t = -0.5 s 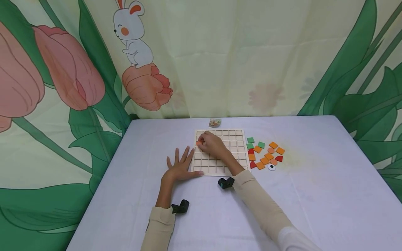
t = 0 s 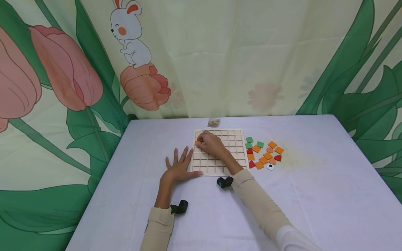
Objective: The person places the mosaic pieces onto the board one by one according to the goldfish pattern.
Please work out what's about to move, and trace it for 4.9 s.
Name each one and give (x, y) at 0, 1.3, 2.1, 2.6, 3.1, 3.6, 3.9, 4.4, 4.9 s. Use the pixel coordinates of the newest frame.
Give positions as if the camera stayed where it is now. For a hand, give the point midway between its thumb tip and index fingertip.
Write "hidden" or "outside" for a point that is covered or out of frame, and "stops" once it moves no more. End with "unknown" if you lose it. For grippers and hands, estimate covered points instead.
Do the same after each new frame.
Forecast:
right hand: (199, 143) (201, 144) (217, 141) (238, 138) (258, 141) (272, 145) (273, 149) stops

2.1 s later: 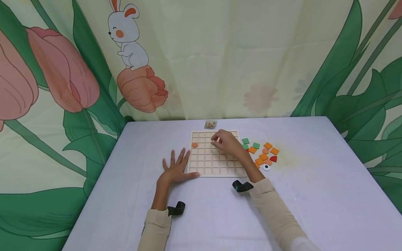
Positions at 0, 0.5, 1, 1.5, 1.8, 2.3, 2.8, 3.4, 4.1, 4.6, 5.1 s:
round peach-orange mosaic piece: (266, 151) (266, 151) (266, 151) (266, 151) (266, 151) (265, 151) (265, 150) (260, 147) (240, 148) (225, 151) (215, 154)
right hand: (214, 142) (234, 139) (254, 141) (268, 146) (269, 150) (267, 151) (268, 151) (263, 148) (241, 149) (227, 152) (216, 155)

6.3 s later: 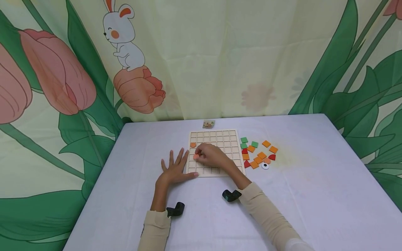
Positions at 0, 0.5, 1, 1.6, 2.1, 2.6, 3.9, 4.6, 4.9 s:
right hand: (198, 157) (195, 157) (195, 157) (195, 157) (195, 157) (196, 156) (233, 147) (254, 151) (264, 155)

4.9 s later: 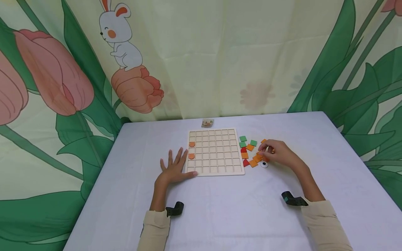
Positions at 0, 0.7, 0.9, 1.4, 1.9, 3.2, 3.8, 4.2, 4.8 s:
round peach-orange mosaic piece: hidden (267, 160) (266, 159) (266, 159) (266, 158) (259, 155) (243, 155) (231, 156) (215, 161)
right hand: (263, 153) (271, 161) (270, 160) (268, 160) (269, 159) (261, 156) (246, 156) (234, 157) (216, 162)

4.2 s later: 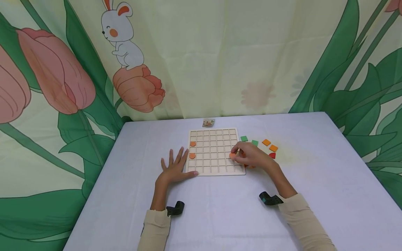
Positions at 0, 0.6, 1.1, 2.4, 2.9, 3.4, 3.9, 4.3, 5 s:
round peach-orange mosaic piece: (232, 155) (216, 161) (207, 162) (199, 162) stops
right hand: (235, 157) (217, 162) (209, 162) (201, 163) (201, 163) (202, 162) (210, 159) (224, 154) (242, 152)

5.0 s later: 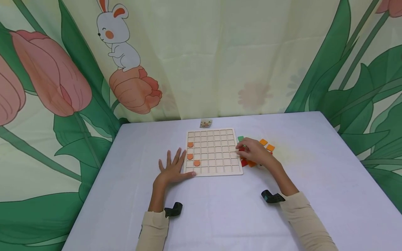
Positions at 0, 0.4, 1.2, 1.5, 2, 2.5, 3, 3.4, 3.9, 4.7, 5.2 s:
red quarter-circle mosaic piece: (242, 149) (242, 149) (242, 149) (242, 150) (242, 150) (242, 149) (240, 147) (232, 147) (221, 146) (210, 144) (206, 144)
right hand: (239, 152) (244, 152) (245, 149) (245, 150) (244, 150) (245, 150) (243, 149) (234, 148) (224, 147) (213, 144) (209, 144)

